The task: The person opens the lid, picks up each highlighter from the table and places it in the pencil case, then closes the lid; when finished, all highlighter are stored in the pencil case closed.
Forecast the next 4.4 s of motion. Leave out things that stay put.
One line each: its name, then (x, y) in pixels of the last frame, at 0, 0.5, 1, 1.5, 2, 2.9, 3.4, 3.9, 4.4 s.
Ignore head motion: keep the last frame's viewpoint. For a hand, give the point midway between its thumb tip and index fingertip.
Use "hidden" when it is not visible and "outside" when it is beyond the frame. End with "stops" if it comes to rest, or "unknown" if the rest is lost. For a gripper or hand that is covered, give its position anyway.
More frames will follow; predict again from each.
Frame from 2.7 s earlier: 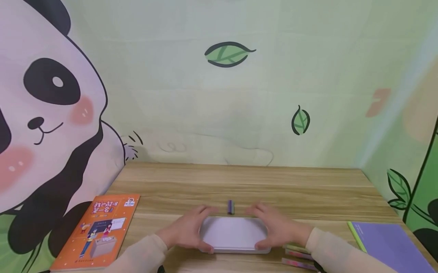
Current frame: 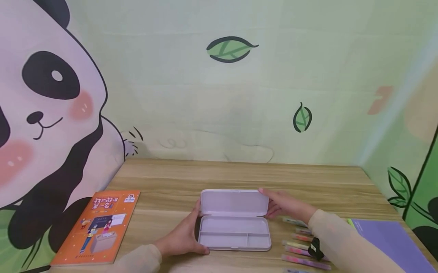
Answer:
green highlighter: (298, 222) (298, 222) (298, 222) (298, 222) (298, 222) (295, 220) (294, 215) (289, 207) (260, 214)
right hand: (254, 193) (254, 192) (259, 191) (274, 204) (285, 213) (288, 215) (289, 210) (283, 204) (257, 208)

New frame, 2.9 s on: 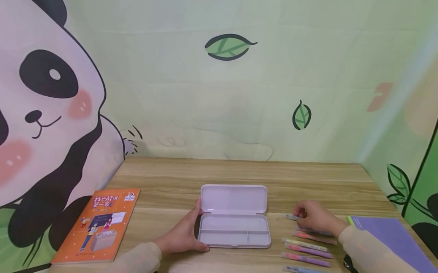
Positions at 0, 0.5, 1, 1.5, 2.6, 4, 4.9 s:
green highlighter: (294, 218) (293, 212) (288, 205) (259, 211) (222, 226) (231, 226) (231, 226)
right hand: (288, 213) (288, 208) (283, 202) (256, 206) (224, 216) (263, 208) (293, 217)

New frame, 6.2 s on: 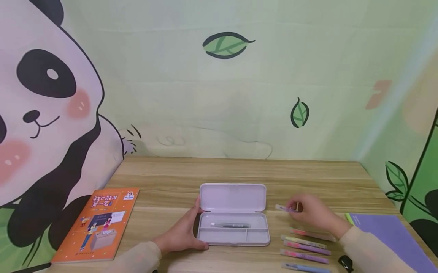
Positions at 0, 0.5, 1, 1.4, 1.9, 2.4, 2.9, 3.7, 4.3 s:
purple highlighter: (289, 209) (275, 206) (251, 214) (231, 221) (222, 225) (229, 227) stops
right hand: (280, 206) (265, 203) (244, 209) (228, 214) (222, 213) (240, 211) (255, 210) (284, 220) (296, 226)

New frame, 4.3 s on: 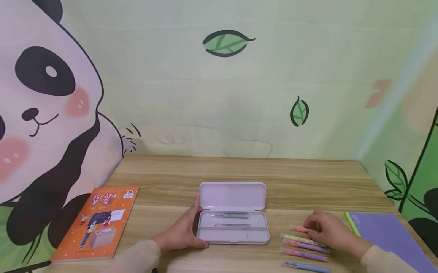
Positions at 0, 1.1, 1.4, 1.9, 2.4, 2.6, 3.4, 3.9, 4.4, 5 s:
orange highlighter: (307, 231) (278, 210) (269, 208) (240, 208) (222, 215) (221, 217) (227, 220) stops
right hand: (295, 225) (271, 206) (262, 203) (235, 201) (219, 209) (219, 211) (229, 210) (240, 207) (261, 211) (284, 223)

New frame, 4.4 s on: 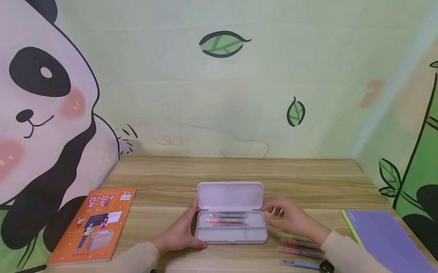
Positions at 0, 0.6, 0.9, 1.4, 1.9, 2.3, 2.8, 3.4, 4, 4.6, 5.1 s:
yellow highlighter: (298, 237) (298, 237) (294, 234) (296, 231) (286, 222) (273, 215) (250, 211) (230, 213) (228, 217) stops
right hand: (259, 210) (281, 222) (286, 226) (288, 225) (279, 216) (265, 209) (243, 205) (226, 207) (225, 209) (245, 209) (266, 217)

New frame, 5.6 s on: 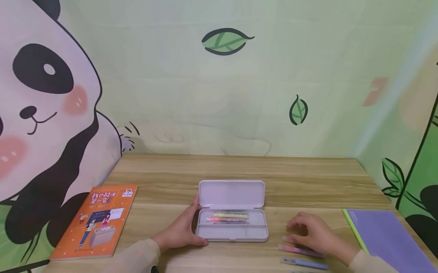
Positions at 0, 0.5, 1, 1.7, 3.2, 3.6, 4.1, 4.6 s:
pink highlighter: (291, 240) (291, 240) (303, 240) (274, 221) (233, 220) stops
right hand: (280, 225) (287, 230) (289, 232) (261, 214) (238, 205) (256, 210) (277, 226) (285, 239)

